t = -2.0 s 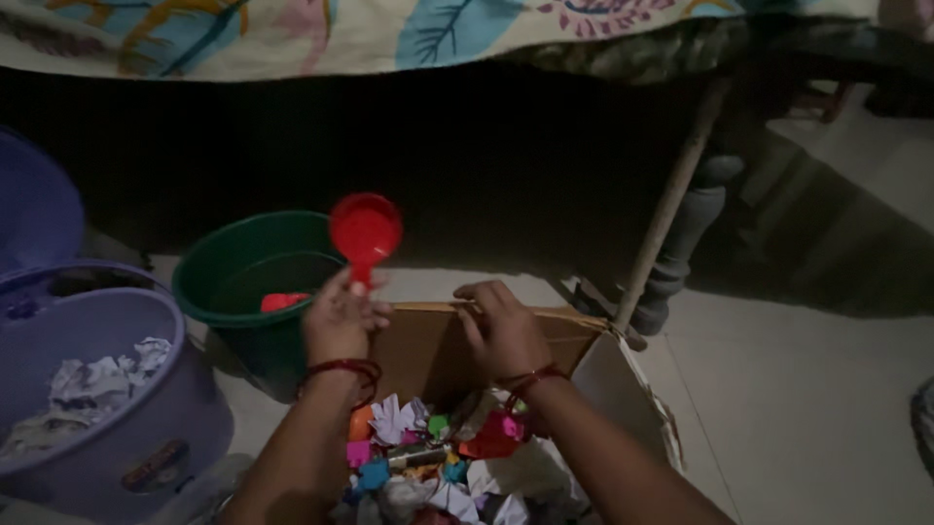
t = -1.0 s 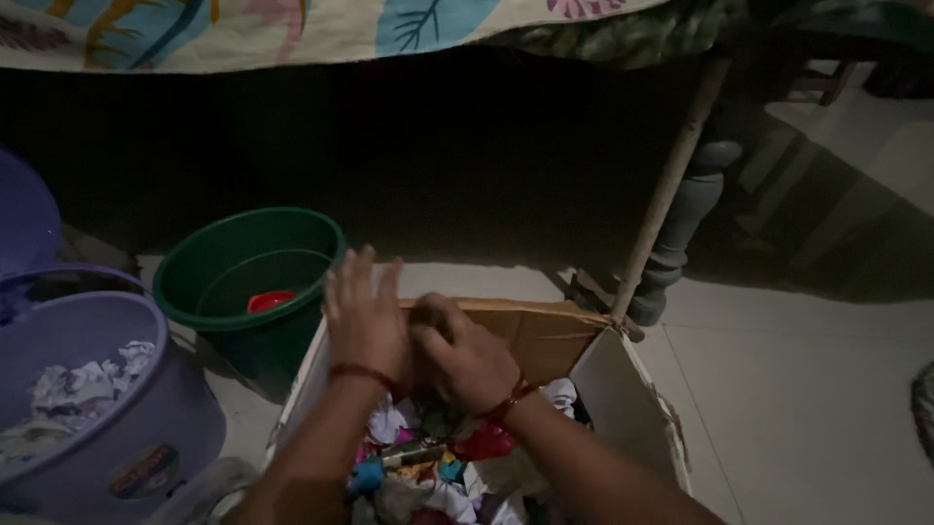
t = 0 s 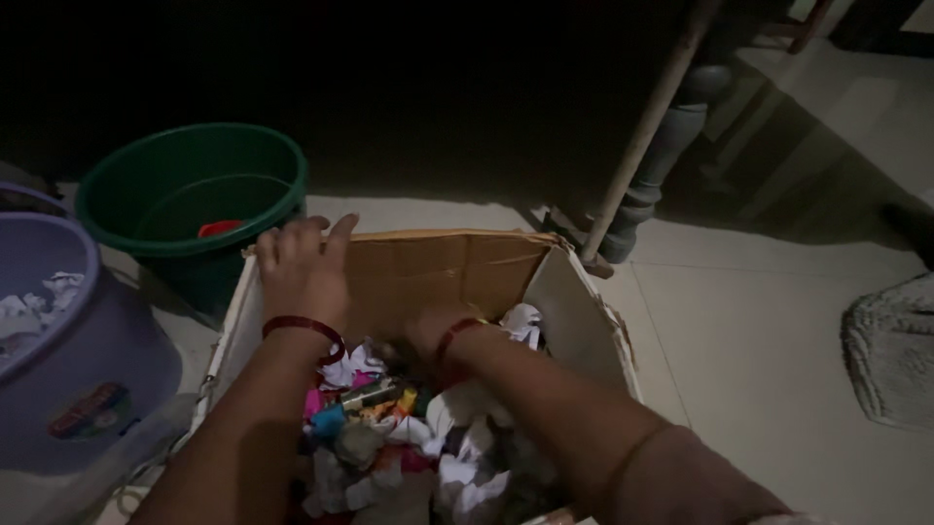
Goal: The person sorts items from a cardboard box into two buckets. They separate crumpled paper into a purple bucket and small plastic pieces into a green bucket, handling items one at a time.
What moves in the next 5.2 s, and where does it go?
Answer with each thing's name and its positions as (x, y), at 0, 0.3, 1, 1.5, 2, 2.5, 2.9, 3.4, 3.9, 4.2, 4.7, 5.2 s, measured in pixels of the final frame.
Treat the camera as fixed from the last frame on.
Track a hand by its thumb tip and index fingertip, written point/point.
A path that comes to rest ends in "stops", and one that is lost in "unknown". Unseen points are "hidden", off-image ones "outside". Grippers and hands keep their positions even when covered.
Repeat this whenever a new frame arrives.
green plastic block: hidden (362, 289) (368, 255) (361, 248) (359, 236) (363, 224) (370, 226) (359, 356) stops
thin dark red bangle: hidden (373, 295) (392, 274) (375, 251) (373, 231) (358, 238) (367, 219) (335, 220) (155, 271) outside (11, 413) (127, 456)
orange-red plastic toy car: hidden (402, 371) (431, 390) (380, 395) stops
crumpled off-white paper: hidden (382, 296) (390, 286) (390, 275) (410, 376) stops
left hand: (327, 264)/(347, 217) (351, 253)/(361, 233) (381, 262)/(378, 220) (355, 238)/(351, 210) (339, 226)/(346, 216) (365, 248)/(358, 195) (351, 230)/(361, 205) (285, 203)/(332, 218) (68, 267)/(164, 281) outside outside/(22, 407) (94, 470)/(114, 468)
right hand: (414, 369)/(391, 344) (377, 320)/(353, 276) (374, 278)/(368, 244) (379, 237)/(378, 219) (400, 218)/(392, 205) (382, 242)/(383, 217) (366, 244)/(378, 193) (369, 248)/(372, 210) (193, 276)/(210, 227) outside (6, 417)/(4, 379) (155, 446)/(173, 424)

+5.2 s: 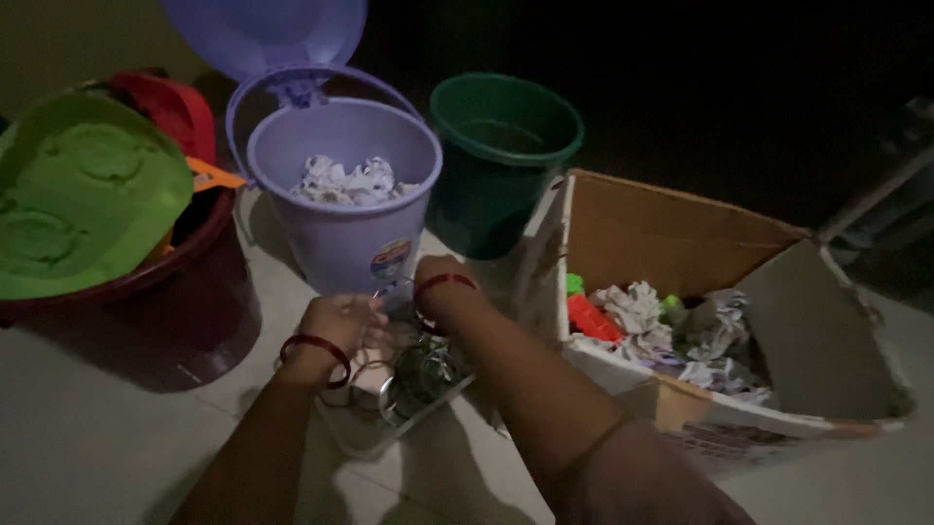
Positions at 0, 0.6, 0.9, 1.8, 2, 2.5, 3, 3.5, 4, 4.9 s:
left hand: (371, 302)/(379, 307) (366, 323)/(362, 301) (380, 273)/(385, 265) (579, 246)/(541, 181) (583, 249)/(537, 185) (574, 227)/(546, 182) (576, 223)/(559, 175) (610, 230)/(617, 170) (601, 225)/(609, 167) (607, 226)/(612, 163)
right hand: (423, 298)/(429, 289) (427, 335)/(433, 315) (412, 283)/(424, 266) (676, 252)/(696, 199) (683, 253)/(693, 203) (688, 269)/(713, 205) (703, 267)/(722, 203) (665, 249)/(662, 211) (634, 376)/(611, 308) (654, 301)/(673, 253)

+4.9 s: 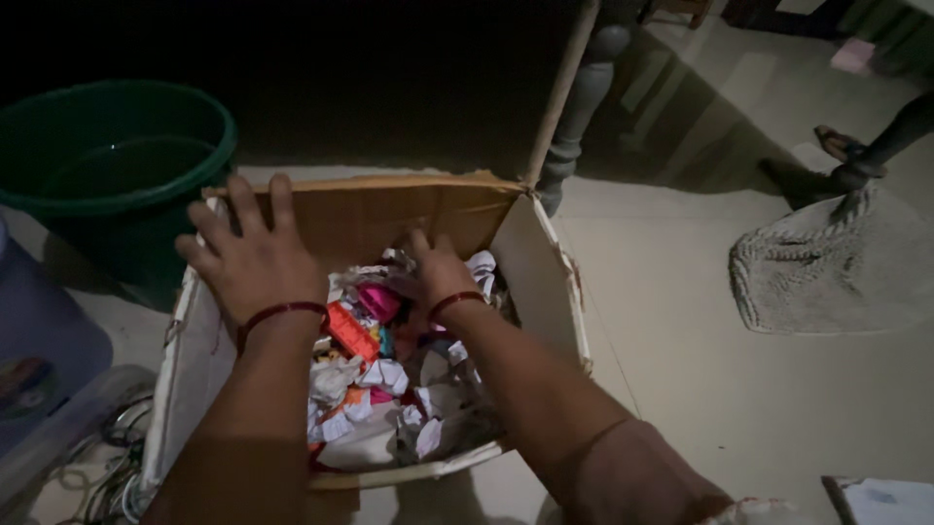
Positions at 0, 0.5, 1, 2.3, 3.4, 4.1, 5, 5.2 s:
small lilac plastic toy plate: hidden (384, 209) (369, 230) (333, 234) hidden hidden hidden hidden
silver bangles: hidden hidden (393, 272) (402, 230) (357, 211) (357, 204) (121, 273) (19, 326)
left hand: (305, 245)/(272, 173) (290, 250)/(271, 180) (361, 220)/(349, 187) (305, 223)/(313, 201) (152, 153)/(81, 123) (255, 194)/(252, 166) (53, 277)/(78, 269) outside
right hand: (411, 294)/(414, 236) (400, 215)/(401, 180) (387, 231)/(394, 231) (423, 212)/(415, 189) (377, 194)/(379, 196) (378, 186)/(376, 181) (130, 264)/(138, 241) (40, 318)/(67, 296)

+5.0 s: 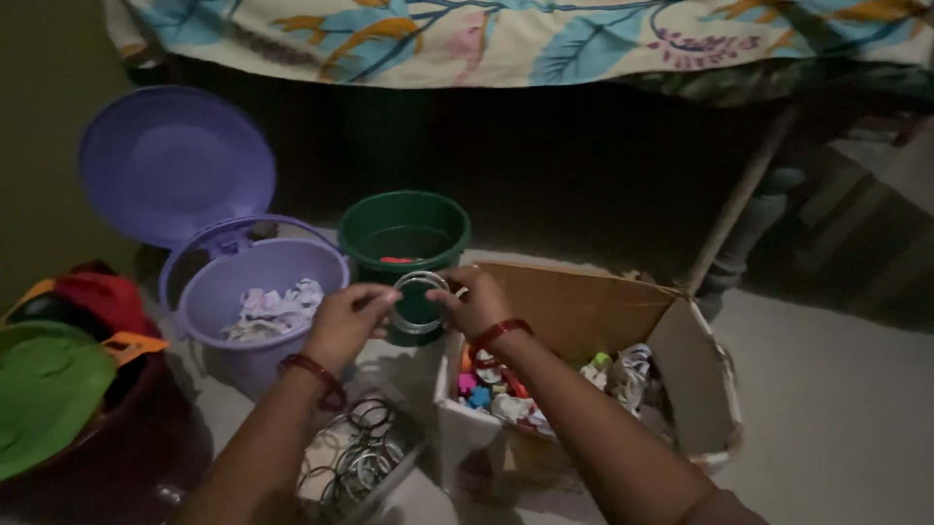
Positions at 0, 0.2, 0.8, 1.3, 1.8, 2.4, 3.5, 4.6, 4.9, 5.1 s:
silver bangles: (419, 302) (366, 323) (357, 418) hidden hidden hidden hidden hidden hidden hidden
left hand: (390, 298)/(395, 296) (338, 324)/(342, 327) (317, 407)/(312, 414) (318, 392)/(319, 395) (464, 291)/(464, 278) (502, 329)/(489, 312) (451, 304)/(440, 288) (487, 322)/(470, 284) (490, 320)/(485, 282) (488, 319)/(475, 303)
right hand: (429, 297)/(432, 285) (379, 320)/(388, 310) (388, 429)/(396, 411) (357, 397)/(364, 387) (546, 295)/(544, 278) (632, 343)/(623, 279) (576, 341)/(576, 326) (621, 324)/(607, 304) (630, 320)/(613, 301) (623, 301)/(617, 296)

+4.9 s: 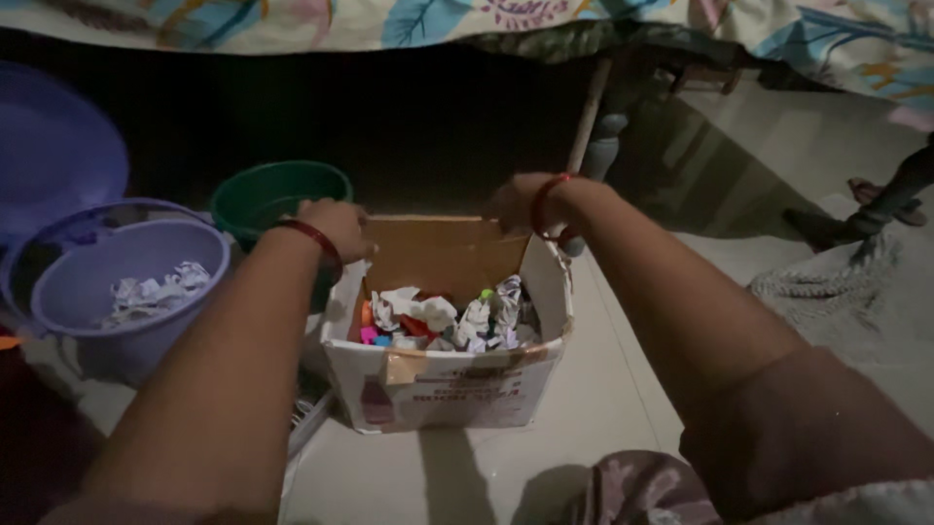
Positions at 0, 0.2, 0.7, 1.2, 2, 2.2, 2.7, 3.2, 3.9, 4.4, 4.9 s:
left hand: (373, 253)/(365, 220) (375, 256)/(363, 246) (396, 275)/(380, 272) (385, 288)/(386, 289) (382, 292)/(382, 292) (384, 292)/(384, 294) (386, 298)/(385, 297) (388, 303)/(386, 300) (394, 313)/(384, 306) (393, 300)/(387, 296) (391, 303)/(385, 294)
right hand: (499, 230)/(485, 218) (492, 215)/(489, 215) (489, 287)/(482, 288) (459, 280)/(441, 282) (451, 312)/(446, 277) (462, 332)/(452, 307) (460, 334)/(458, 318) (451, 343)/(443, 306) (420, 276)/(410, 264) (468, 341)/(464, 334) (476, 351)/(465, 341)

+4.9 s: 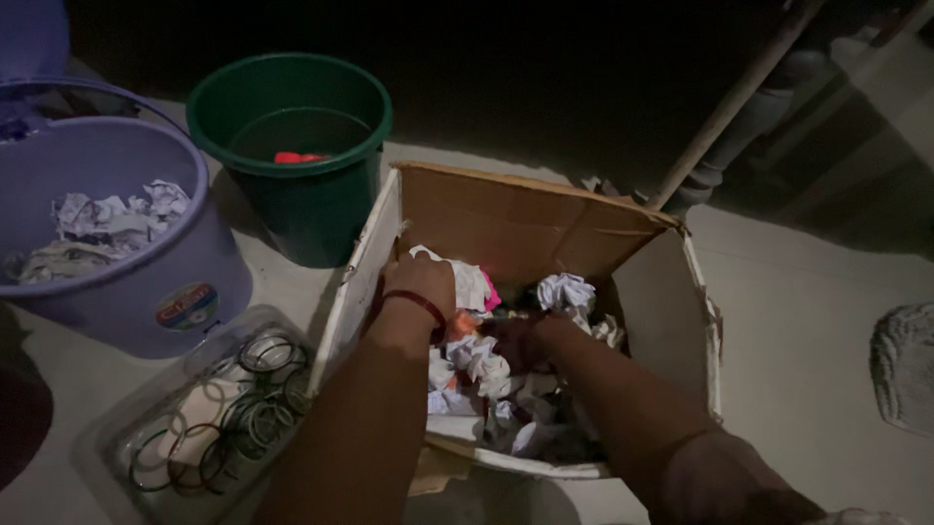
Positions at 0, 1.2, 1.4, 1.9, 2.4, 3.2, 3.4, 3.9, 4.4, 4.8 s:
pink pig keychain: hidden (486, 306) (507, 256) (497, 253) (494, 246) (489, 234) (493, 231) (519, 217) (528, 162) (502, 177)
small clear plastic cup: hidden hidden (493, 311) (493, 311) (460, 251) (465, 230) (466, 229) (463, 218) (408, 210) (386, 202)
crumpled white paper scrap: hidden (469, 299) (483, 251) (482, 226) (494, 271) (508, 307) hidden hidden hidden hidden
left hand: (443, 296)/(436, 280) (438, 282)/(436, 274) (448, 274)/(444, 250) (495, 292)/(471, 281) (443, 262)/(445, 224) (476, 263)/(441, 222) (471, 268)/(447, 224) (463, 245)/(444, 195) (423, 238)/(408, 187) (419, 232)/(396, 179)
right hand: (531, 370)/(518, 350) (539, 345)/(510, 300) (505, 303)/(500, 241) (492, 292)/(490, 229) (504, 296)/(501, 252) (485, 257)/(490, 213) (488, 250)/(492, 214) (524, 235)/(525, 205) (527, 180)/(535, 151) (507, 167)/(500, 175)

